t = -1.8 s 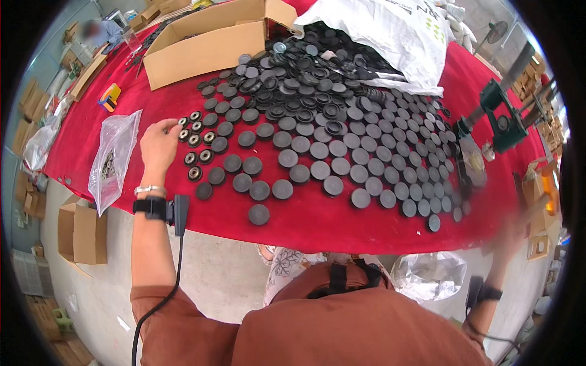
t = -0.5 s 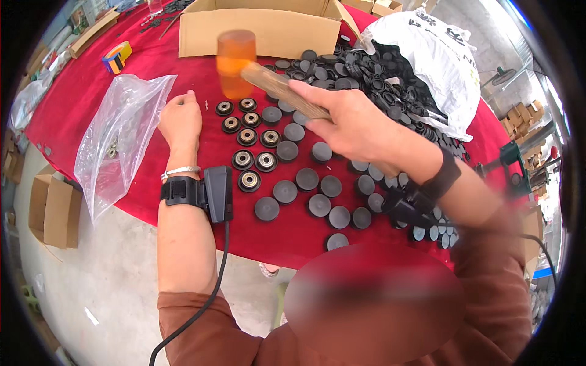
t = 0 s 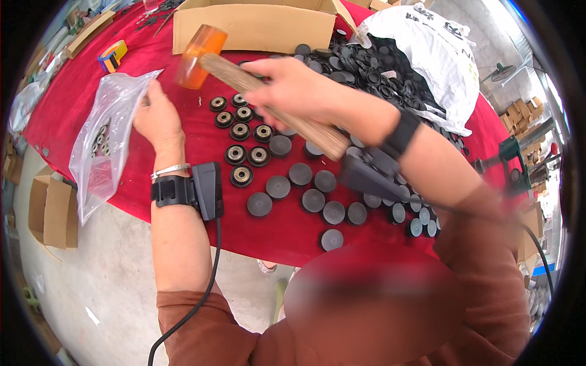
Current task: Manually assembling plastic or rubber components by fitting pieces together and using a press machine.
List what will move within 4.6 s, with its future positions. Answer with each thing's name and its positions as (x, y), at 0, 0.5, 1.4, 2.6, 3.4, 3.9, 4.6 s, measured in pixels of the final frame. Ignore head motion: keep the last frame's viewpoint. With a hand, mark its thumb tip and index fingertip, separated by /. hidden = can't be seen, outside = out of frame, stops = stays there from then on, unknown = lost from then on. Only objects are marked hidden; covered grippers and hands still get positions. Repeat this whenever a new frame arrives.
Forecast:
orange-headed mallet with wooden handle: (233, 77) (189, 94) stops
left hand: (155, 81)/(163, 88) (157, 78)/(163, 69) (181, 77)/(186, 81) (183, 101)/(172, 92) (177, 98)/(172, 92) (176, 100)/(170, 92) (183, 100)/(174, 93)
right hand: (250, 95)/(240, 78) (222, 76)/(234, 73) (247, 94)/(244, 89) (398, 77)/(399, 73) (387, 89)/(384, 80) (379, 46)/(372, 41) (369, 72)/(373, 69)

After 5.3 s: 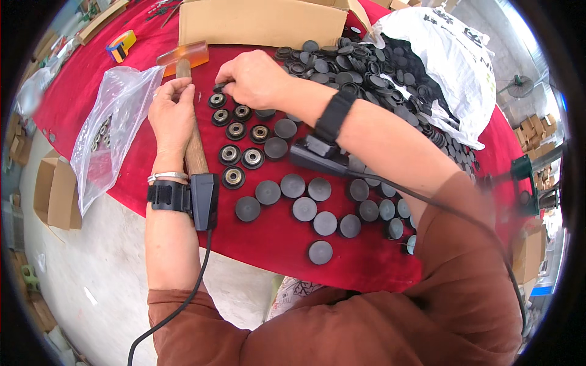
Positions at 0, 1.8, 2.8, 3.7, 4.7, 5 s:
round black plastic cap: hidden (374, 71) (243, 113) (235, 128) stops
left hand: (191, 87)/(187, 84) (175, 94)/(171, 89) (195, 86)/(188, 83) (188, 90)/(183, 86) stops
right hand: (228, 90)/(223, 83) (369, 74)/(369, 68) (252, 117)/(243, 106) (268, 131)/(258, 126) (362, 88)/(356, 77) (368, 73)/(362, 70)

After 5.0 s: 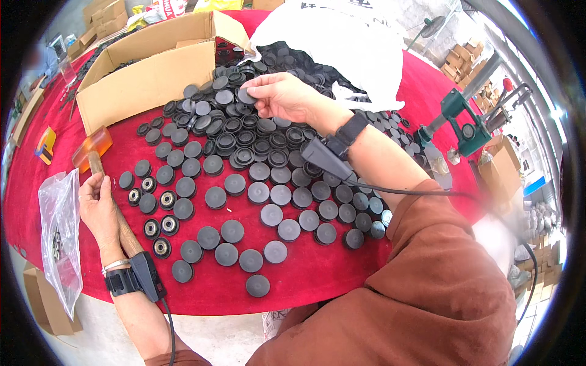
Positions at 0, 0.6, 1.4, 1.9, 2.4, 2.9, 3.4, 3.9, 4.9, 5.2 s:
round black plastic cap: (247, 94) (204, 131) (163, 195) (165, 197) stops
round black plastic cap: hidden hidden hidden hidden (241, 102) (227, 99) (144, 182) (146, 182) stops
right hand: (248, 94)/(243, 93) (207, 138)/(203, 127) (175, 205)/(182, 197) (188, 214)/(188, 206) (248, 110)/(242, 102) (230, 89)/(228, 92) (153, 181)/(148, 173) (172, 192)/(170, 189) (269, 80)/(268, 70) (272, 66)/(274, 68)

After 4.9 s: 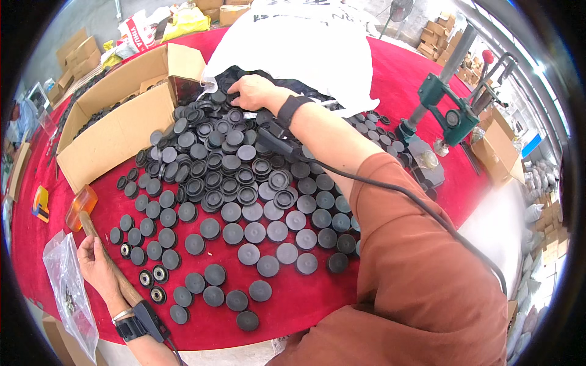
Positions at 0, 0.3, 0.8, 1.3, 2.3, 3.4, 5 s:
round black plastic cap: (233, 96) (234, 96) (202, 111) (128, 220) hidden (122, 248) (122, 248)
right hand: (234, 105)/(232, 95) (232, 92)/(235, 93) (209, 103)/(207, 105) (132, 222)/(129, 210) (146, 263)/(140, 252) (246, 95)/(248, 95) (179, 269)/(173, 263)

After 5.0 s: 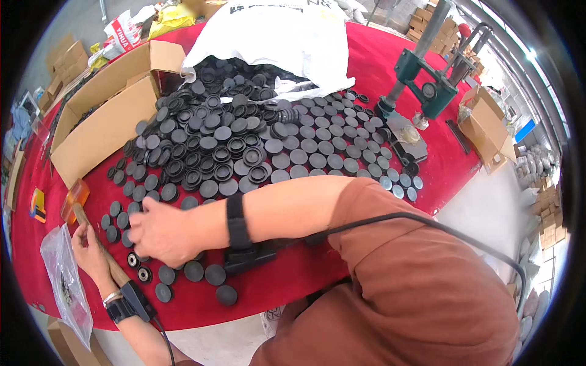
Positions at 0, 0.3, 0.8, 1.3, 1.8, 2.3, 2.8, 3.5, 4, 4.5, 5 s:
round black plastic cap: hidden hidden hidden hidden hidden hidden hidden (182, 130) (135, 201) (127, 265) (130, 260)
right hand: (164, 250)/(158, 245) (219, 150)/(208, 142) (277, 71)/(271, 63) (250, 71)/(256, 70) (207, 76)/(214, 79) (230, 124)/(223, 123) (194, 135)/(202, 124) (184, 117)/(184, 124) (137, 179)/(140, 186) (132, 262)/(129, 253) (154, 264)/(150, 259)

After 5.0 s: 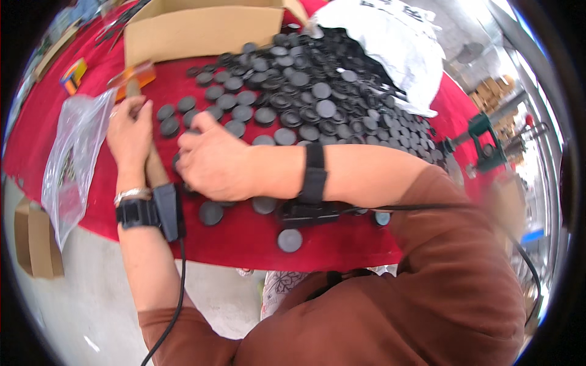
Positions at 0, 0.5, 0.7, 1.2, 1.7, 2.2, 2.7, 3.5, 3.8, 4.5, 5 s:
round black plastic cap: hidden hidden hidden (323, 68) (262, 120) (254, 129) (244, 138) (267, 202) (294, 212) (306, 206) (290, 259)
left hand: (147, 103)/(140, 101) (145, 101)/(140, 99) (146, 103)/(138, 101) (137, 110)/(133, 106) (145, 103)/(140, 100) (147, 100)/(142, 98) (147, 98)/(140, 96) (272, 217)/(260, 183) (290, 225)/(279, 194) (281, 185)/(290, 198) (277, 246)/(275, 245)
right hand: (204, 180)/(200, 174) (209, 174)/(195, 167) (221, 137)/(202, 124) (324, 76)/(322, 67) (271, 105)/(265, 109) (262, 117)/(254, 120) (252, 125)/(244, 127) (283, 182)/(261, 182) (315, 197)/(289, 200) (313, 190)/(296, 198) (303, 245)/(288, 246)

